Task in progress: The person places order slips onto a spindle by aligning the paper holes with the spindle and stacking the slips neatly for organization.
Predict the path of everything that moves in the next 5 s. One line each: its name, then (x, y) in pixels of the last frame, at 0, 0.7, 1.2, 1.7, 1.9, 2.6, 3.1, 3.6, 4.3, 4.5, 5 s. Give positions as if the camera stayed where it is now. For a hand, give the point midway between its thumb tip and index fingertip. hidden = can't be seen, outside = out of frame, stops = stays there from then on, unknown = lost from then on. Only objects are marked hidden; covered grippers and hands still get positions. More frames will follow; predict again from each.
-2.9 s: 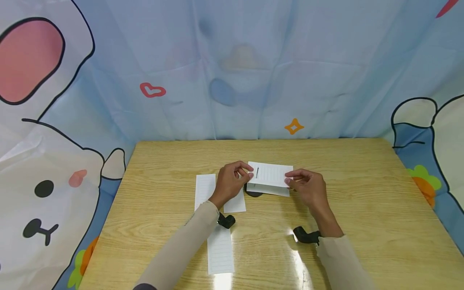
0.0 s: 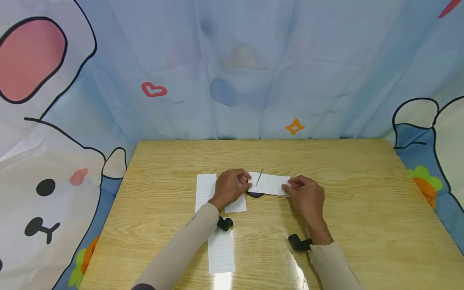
left hand: (264, 180) (261, 185) (259, 198) (249, 209) (246, 213) (241, 219) (239, 220) (239, 220) (239, 222) stops
right hand: (297, 183) (288, 189) (275, 204) (260, 222) (256, 227) (244, 240) (240, 251) (240, 256) stops

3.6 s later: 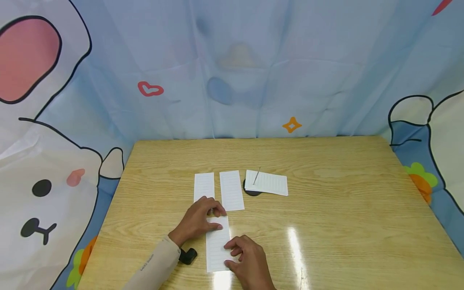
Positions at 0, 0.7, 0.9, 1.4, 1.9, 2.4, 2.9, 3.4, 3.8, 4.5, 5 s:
white lined order slip: (218, 244) (218, 244) (218, 244) (218, 244) (220, 241) (221, 239) (228, 233) (232, 229) (235, 227) (241, 225) (244, 222)
right hand: (238, 254) (238, 252) (238, 253) (239, 253) (236, 255) (239, 255) (251, 243) (260, 233) (262, 233) (269, 228) (273, 224)

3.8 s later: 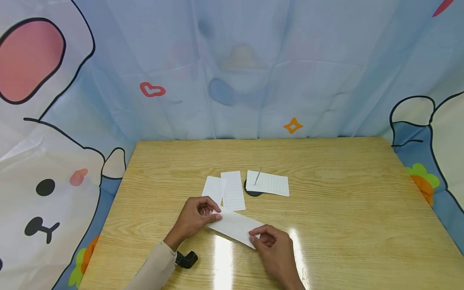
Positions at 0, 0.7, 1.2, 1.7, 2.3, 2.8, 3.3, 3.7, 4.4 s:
white lined order slip: (236, 227) (242, 225) (245, 222) (249, 218) (254, 212) (260, 201) (266, 193) (271, 182) (275, 171)
left hand: (234, 212) (237, 212) (240, 211) (243, 209) (247, 203) (254, 196) (259, 187) (263, 176) (267, 167)
right hand: (263, 233) (269, 228) (274, 225) (279, 220) (284, 214) (290, 205) (295, 197) (300, 186) (305, 175)

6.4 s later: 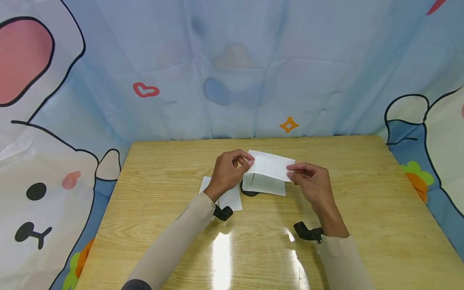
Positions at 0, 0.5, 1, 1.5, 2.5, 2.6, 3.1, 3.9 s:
white lined order slip: (270, 166) (268, 171) (267, 174) (265, 179) stops
left hand: (266, 161) (264, 166) (264, 169) (264, 174) (264, 179) (264, 179) (263, 179) (253, 173)
right hand: (298, 169) (297, 173) (295, 176) (294, 181) (293, 183) (293, 184) (294, 185) (290, 182)

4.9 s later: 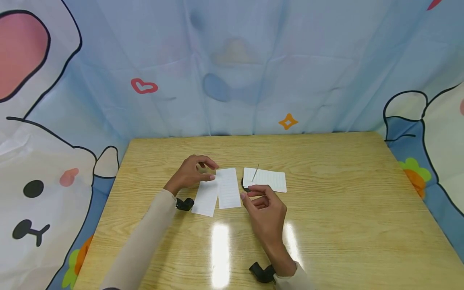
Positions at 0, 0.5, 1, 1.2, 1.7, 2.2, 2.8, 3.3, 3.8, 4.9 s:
white lined order slip: (206, 197) (206, 197) (206, 195) (207, 195) (207, 194) (207, 195) (211, 193) (216, 191) (226, 190) (246, 182)
left hand: (229, 172) (226, 175) (227, 176) (227, 177) (226, 178) (225, 178) (224, 175) (225, 176) (227, 179) (240, 176)
right hand: (257, 189) (234, 204) (230, 205) (230, 205) (229, 207) (227, 208) (224, 211) (232, 206) (248, 196) (274, 181)

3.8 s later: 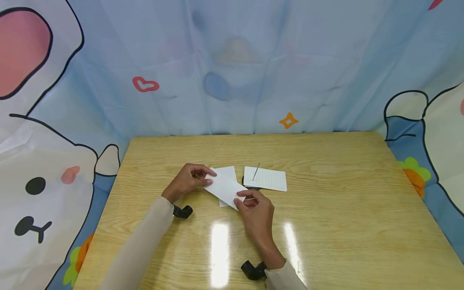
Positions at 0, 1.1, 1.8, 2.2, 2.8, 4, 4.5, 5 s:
white lined order slip: (226, 188) (247, 181) (258, 169) (265, 164) (273, 156) (273, 160) (272, 162) (269, 166)
left hand: (228, 178) (241, 175) (251, 164) (257, 160) (266, 152) (268, 155) (269, 158) (266, 162)
right hand: (248, 195) (275, 179) (289, 168) (295, 163) (302, 155) (301, 161) (300, 163) (297, 165)

